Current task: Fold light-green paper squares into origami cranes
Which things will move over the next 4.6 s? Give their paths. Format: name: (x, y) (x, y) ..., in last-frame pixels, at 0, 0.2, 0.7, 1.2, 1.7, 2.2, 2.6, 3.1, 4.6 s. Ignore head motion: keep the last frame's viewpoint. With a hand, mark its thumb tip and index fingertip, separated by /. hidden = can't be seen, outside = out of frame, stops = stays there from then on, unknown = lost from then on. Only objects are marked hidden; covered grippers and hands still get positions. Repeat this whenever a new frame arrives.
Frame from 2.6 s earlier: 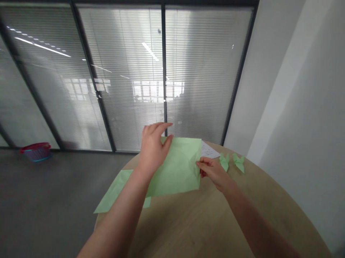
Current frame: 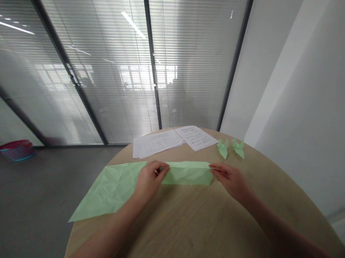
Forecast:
light-green paper square: (187, 173) (188, 171) (190, 191) (191, 192) (192, 192) (193, 191) (193, 191) (194, 188) (182, 207)
left hand: (167, 168)/(169, 169) (168, 167)/(169, 168) (172, 178)/(174, 166) (186, 195)/(182, 177) (183, 209)/(176, 177) (186, 195)/(187, 178) (187, 207)/(186, 182) (183, 195)/(184, 177) (182, 181)/(181, 189)
right hand: (210, 171)/(208, 167) (214, 167)/(212, 168) (210, 175)/(205, 165) (199, 194)/(195, 179) (208, 195)/(205, 175) (201, 188)/(197, 174) (204, 187)/(199, 174) (209, 180)/(208, 173) (206, 194)/(198, 194)

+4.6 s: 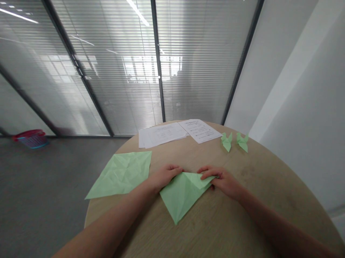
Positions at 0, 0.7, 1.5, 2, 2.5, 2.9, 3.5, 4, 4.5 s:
light-green paper square: (184, 192) (184, 191) (187, 189) (186, 170) (193, 175) (194, 172) (192, 174) (184, 180) (184, 180)
left hand: (186, 170)/(184, 177) (185, 173)/(183, 180) (184, 171)/(178, 179) (176, 160)/(178, 160) (181, 169)/(183, 168) (181, 160)/(181, 153) (187, 172)/(185, 176) (182, 162)/(183, 168) (185, 166)/(184, 174)
right hand: (208, 182)/(200, 181) (202, 171)/(198, 167) (211, 161)/(218, 168) (211, 163)/(214, 182) (201, 173)/(194, 177) (198, 174)/(194, 172) (203, 167)/(201, 165) (206, 179)/(194, 176) (199, 182)/(193, 171)

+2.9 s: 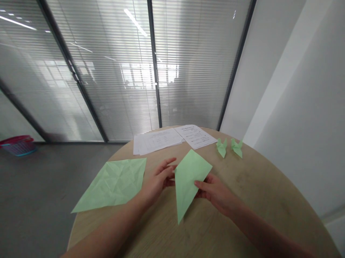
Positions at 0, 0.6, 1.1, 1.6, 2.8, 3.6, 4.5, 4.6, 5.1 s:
light-green paper square: (190, 181) (188, 182) (179, 188) (179, 189) (176, 186) stops
left hand: (176, 168)/(177, 160) (182, 180)/(181, 184) (178, 170)/(178, 176) (181, 174)/(180, 183) (178, 171)/(175, 179) stops
right hand: (193, 182)/(189, 180) (198, 174)/(197, 172) (202, 187)/(190, 184) (195, 190)/(188, 179) (197, 182)/(201, 188) (196, 179)/(200, 187) (199, 175)/(201, 184) stops

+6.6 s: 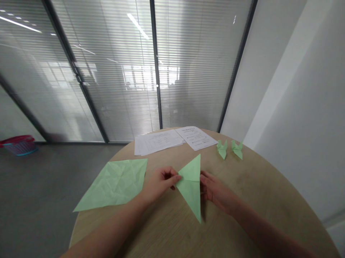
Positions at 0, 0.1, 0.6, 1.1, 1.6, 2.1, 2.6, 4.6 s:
left hand: (182, 177)/(176, 181) (182, 179)/(176, 181) (181, 173)/(179, 172) (182, 176)/(180, 172) (191, 176)/(188, 174) (182, 173)/(181, 171) (186, 182)/(191, 177) (189, 181)/(190, 175)
right hand: (198, 175)/(191, 175) (197, 177)/(191, 177) (191, 183)/(188, 184) (191, 182)/(188, 178) (193, 181)/(192, 175) (196, 177)/(193, 174) (197, 179)/(197, 178) (192, 181)/(192, 165)

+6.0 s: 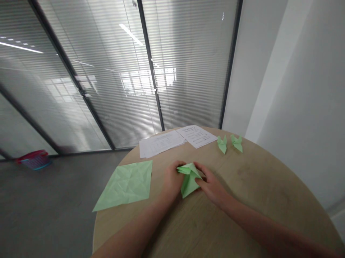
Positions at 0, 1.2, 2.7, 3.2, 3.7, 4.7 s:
light-green paper square: (189, 178) (192, 175) (199, 171) (197, 182) (198, 186) (196, 181)
left hand: (182, 172)/(187, 166) (182, 176)/(191, 161) (190, 178)/(194, 162) (189, 166)/(187, 168) (190, 166)/(191, 173) (185, 173)/(190, 167)
right hand: (196, 179)/(192, 164) (198, 175)/(198, 159) (194, 182)/(199, 195) (195, 194)/(186, 185) unknown

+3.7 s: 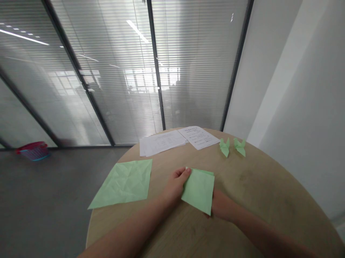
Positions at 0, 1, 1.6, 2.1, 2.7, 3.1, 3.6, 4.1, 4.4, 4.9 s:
light-green paper square: (199, 189) (196, 183) (195, 183) (196, 181) (196, 181) (196, 187) stops
left hand: (192, 168)/(192, 175) (186, 174)/(191, 169) (191, 186)/(189, 171) (180, 179)/(187, 168) (185, 179)/(187, 177) (184, 181)/(190, 178) (185, 181)/(187, 180) (183, 182)/(182, 185) (180, 185)/(181, 189) (180, 186)/(182, 191)

